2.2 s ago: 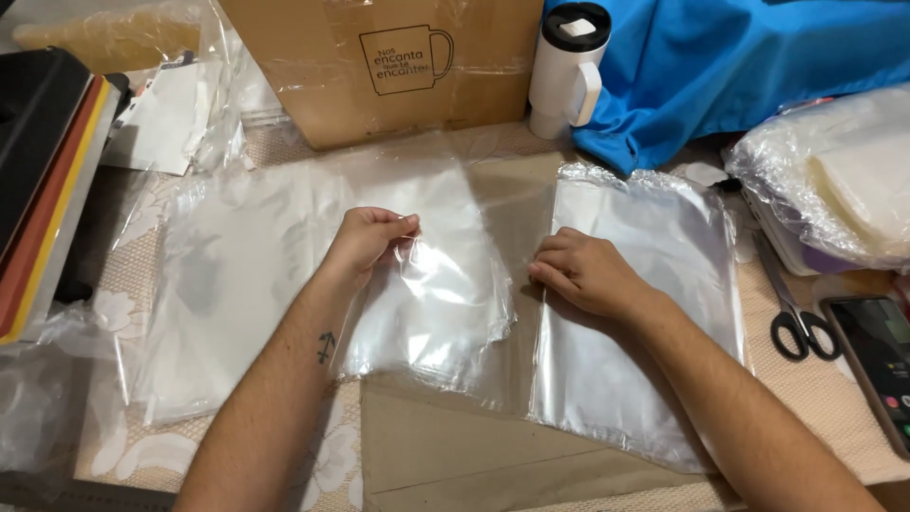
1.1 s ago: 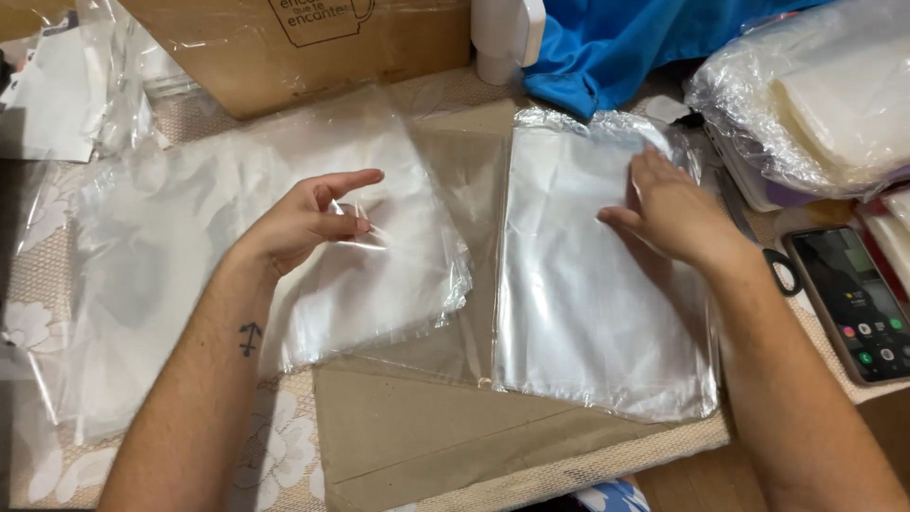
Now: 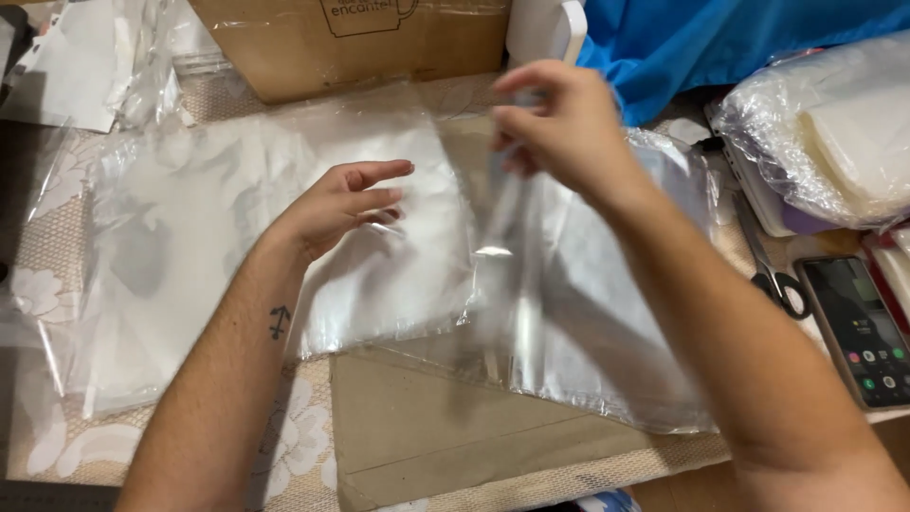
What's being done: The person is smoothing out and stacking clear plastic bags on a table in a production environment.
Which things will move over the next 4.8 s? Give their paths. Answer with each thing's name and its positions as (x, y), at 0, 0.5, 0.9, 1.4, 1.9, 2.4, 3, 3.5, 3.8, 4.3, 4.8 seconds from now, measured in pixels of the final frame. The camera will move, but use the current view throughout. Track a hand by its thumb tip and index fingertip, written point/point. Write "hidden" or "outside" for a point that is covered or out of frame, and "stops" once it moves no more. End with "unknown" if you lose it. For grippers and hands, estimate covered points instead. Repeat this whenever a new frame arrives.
folded stack of clear plastic bags: (611, 282) (611, 282) (611, 282) (611, 282) (611, 282) (611, 282) (672, 275) (651, 271) (639, 270) (637, 280) (637, 280)
clear plastic bag: (476, 256) (436, 240) (445, 258) (646, 237) (516, 233) (478, 237) (367, 204) (296, 235) (293, 237) stops
left hand: (400, 197)/(410, 168) (378, 134)/(413, 149) (379, 164)/(390, 183) (673, 186)/(672, 205) (484, 176)/(520, 130) (453, 146)/(471, 97) (194, 142)/(198, 57) (146, 228)/(139, 175) (148, 237)/(147, 184) (158, 238)/(143, 174) (329, 282)/(306, 212)
right hand: (497, 114)/(495, 94) (383, 158)/(373, 120) (505, 220)/(513, 233) (849, 31)/(806, 33) (663, 199)/(663, 193) (506, 267)/(521, 270) (569, 226)/(587, 246) (551, 232)/(576, 253) (529, 241)/(556, 257) (440, 290)/(445, 237) (650, 235)/(705, 187)

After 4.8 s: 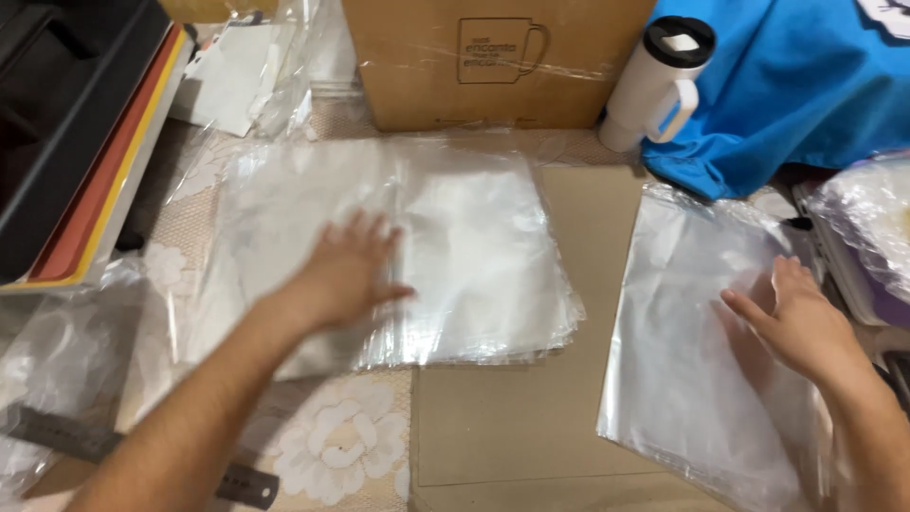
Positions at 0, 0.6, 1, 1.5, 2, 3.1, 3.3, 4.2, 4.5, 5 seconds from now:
folded stack of clear plastic bags: (711, 338) (711, 338) (711, 338) (711, 338) (734, 344) (678, 302) stops
clear plastic bag: hidden (727, 340) (602, 294) (578, 253) (436, 218) (386, 246) stops
left hand: (416, 292)/(402, 226) (763, 388)/(709, 290) (571, 285)/(537, 238) (517, 149)/(517, 161) (281, 10)/(287, 24) (245, 272)/(247, 229) (240, 277)/(237, 231) (216, 294)/(186, 234) (358, 158)/(365, 103) (384, 178)/(364, 158)
right hand: (726, 295)/(784, 258) (751, 310)/(761, 270) (710, 222)/(707, 201) (608, 283)/(623, 297) (624, 293)/(652, 308) (558, 217)/(566, 195) (551, 203)/(556, 181) (536, 204)/(548, 184) (427, 103)/(419, 87) (413, 172)/(424, 152)

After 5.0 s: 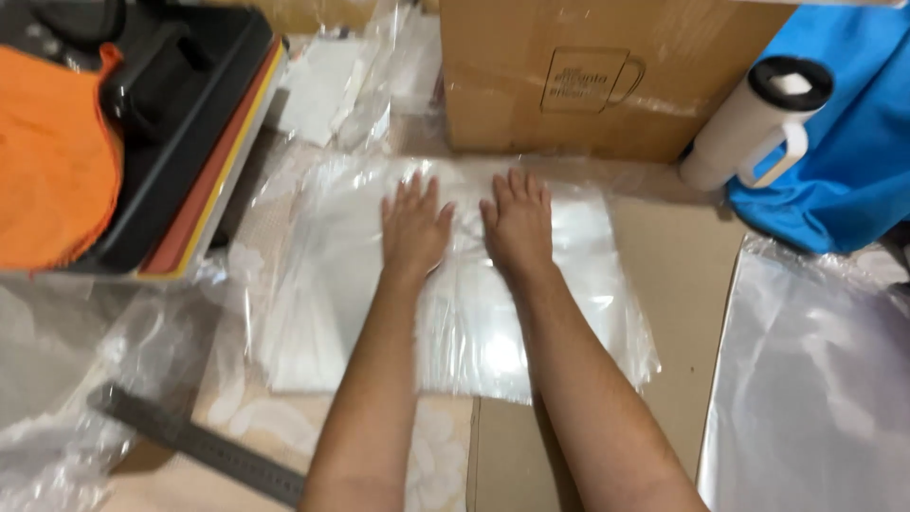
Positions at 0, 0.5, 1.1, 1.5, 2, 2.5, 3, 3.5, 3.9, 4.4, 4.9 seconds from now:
folded stack of clear plastic bags: (813, 384) (813, 384) (813, 384) (813, 384) (813, 384) (813, 384) (903, 432) (898, 432) (858, 411) (809, 398) (798, 408)
clear plastic bag: hidden hidden hidden (826, 411) (823, 414) (656, 347) (644, 326) (463, 288) (446, 278) (451, 279) (461, 283)
left hand: (454, 203)/(435, 180) (357, 210)/(328, 191) (737, 465)/(731, 396) outside/(798, 424) (856, 449)/(749, 338) (606, 278)/(606, 279) (586, 241)/(589, 253) (330, 185)/(334, 198) (313, 237)/(307, 211) (322, 245)/(309, 207) (494, 352)/(487, 274)
right hand: (483, 199)/(495, 179) (519, 195)/(554, 175) (823, 369)/(889, 313) (858, 364)/(899, 321) (783, 345)/(818, 299) (773, 282)/(757, 310) (724, 321)/(753, 351) (775, 313)/(802, 352) (732, 320)/(763, 354) (683, 313)/(689, 324) (803, 351)/(859, 306)

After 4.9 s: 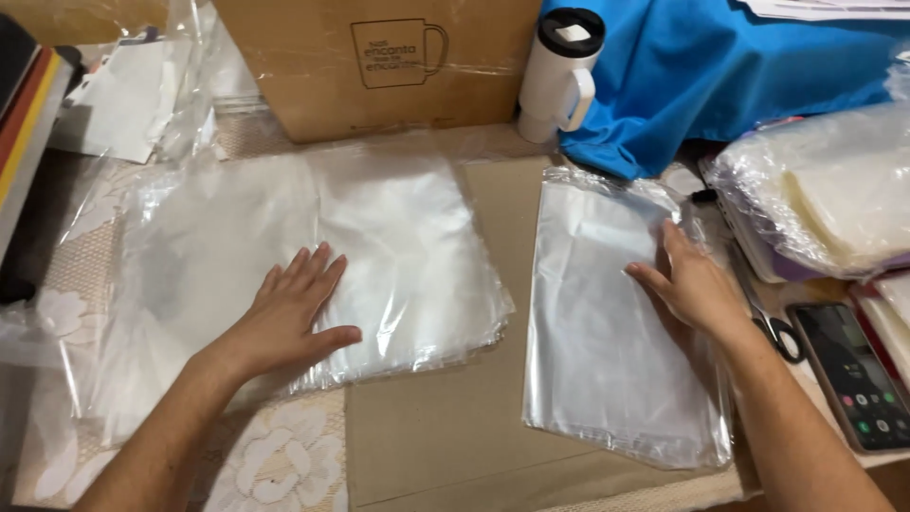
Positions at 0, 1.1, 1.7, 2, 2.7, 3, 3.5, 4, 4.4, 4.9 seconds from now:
clear plastic bag: hidden (573, 298) (558, 303) (593, 310) (594, 304) (565, 301) (493, 275) (507, 268) (513, 271) (516, 263)
left hand: (358, 334)/(343, 258) (612, 307)/(537, 212) (529, 273)/(503, 254) (573, 279)/(542, 256) (600, 277)/(559, 246) (539, 247)/(533, 235) (436, 229)/(460, 208) (459, 216)/(518, 155) (477, 198)/(558, 156) (475, 182)/(553, 123)
right hand: (630, 266)/(667, 218) (542, 220)/(557, 161) (612, 194)/(606, 201) (569, 230)/(587, 233) (600, 252)/(607, 261) (678, 247)/(683, 262) (587, 301)/(558, 307) (514, 291)/(514, 289) (521, 280)/(525, 279) (519, 283)/(517, 283)

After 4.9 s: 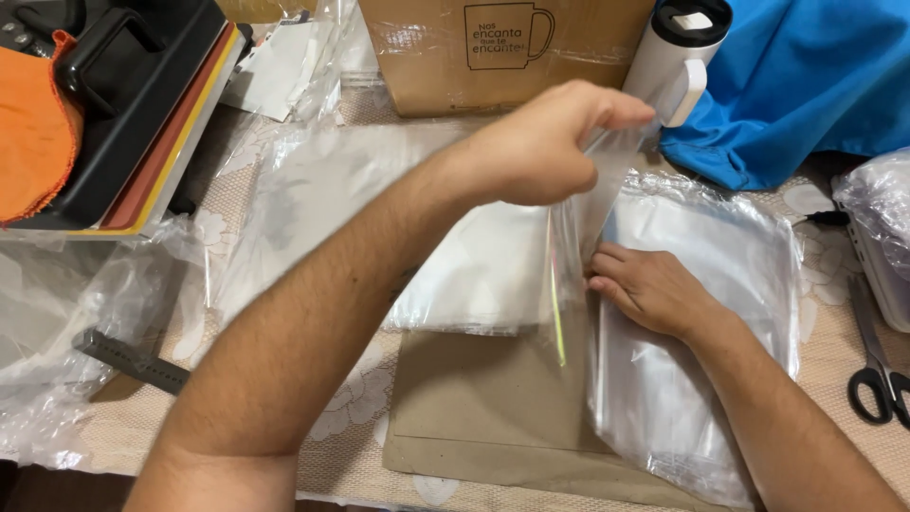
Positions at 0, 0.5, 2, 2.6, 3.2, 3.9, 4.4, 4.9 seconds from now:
folded stack of clear plastic bags: (697, 330) (733, 334) (752, 328) (774, 332) (770, 331) (702, 310) stops
clear plastic bag: (586, 249) (448, 216) (392, 234) (392, 234) (392, 234) (392, 234) hidden hidden
clear plastic bag: hidden (612, 341) (649, 333) (661, 341) (677, 324) (483, 195) (394, 233) (390, 230)
left hand: (559, 165)/(653, 113) (334, 147)/(350, 58) (456, 300)/(442, 230) (613, 388)/(639, 370) (632, 268)/(632, 270) (328, 160)/(345, 154) (286, 240)/(285, 242) (297, 245)/(253, 216)
right hand: (591, 280)/(590, 281) (712, 253)/(689, 288) (761, 242)/(744, 287) (805, 250)/(772, 293) (822, 256)/(774, 291) (662, 247)/(667, 206) (516, 263)/(523, 225) (482, 339)/(490, 262)

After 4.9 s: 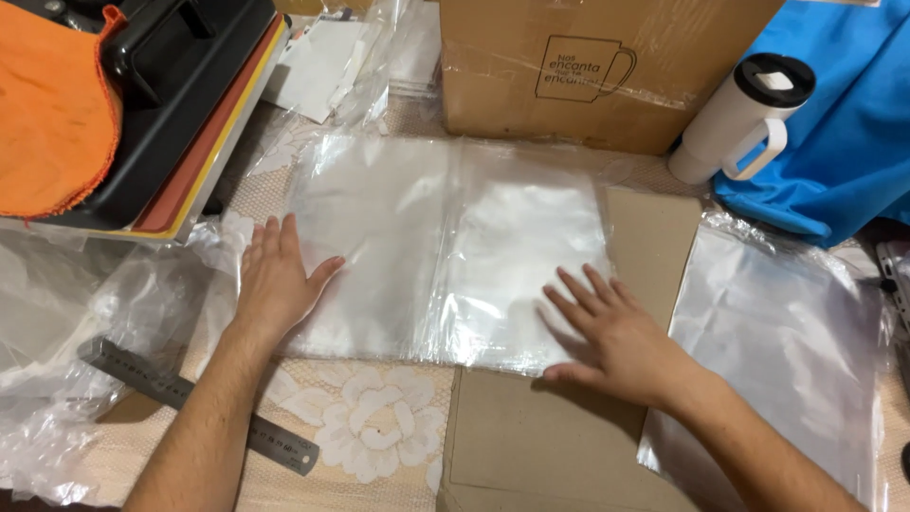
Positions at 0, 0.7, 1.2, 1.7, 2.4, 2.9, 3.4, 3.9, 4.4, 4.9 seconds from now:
clear plastic bag: (444, 253) (444, 253) (444, 253) (444, 253) (444, 253) (444, 253) (454, 250) (454, 100) (448, 251) (452, 261)
left hand: (339, 258)/(290, 222) (335, 276)/(297, 237) (315, 267)/(296, 239) (478, 280)/(459, 228) (443, 385)/(421, 282) (433, 378)/(426, 294) (358, 318)/(370, 270) (131, 43)/(97, 19) (313, 138)/(307, 138) (331, 154)/(309, 139)
right hand: (537, 377)/(543, 294) (568, 375)/(573, 343) (570, 390)/(571, 352) (767, 338)/(821, 299) (579, 371)/(570, 320) (591, 327)/(582, 323) (589, 222)/(590, 215) outside/(809, 4) (590, 133)/(601, 118) (573, 168)/(582, 139)

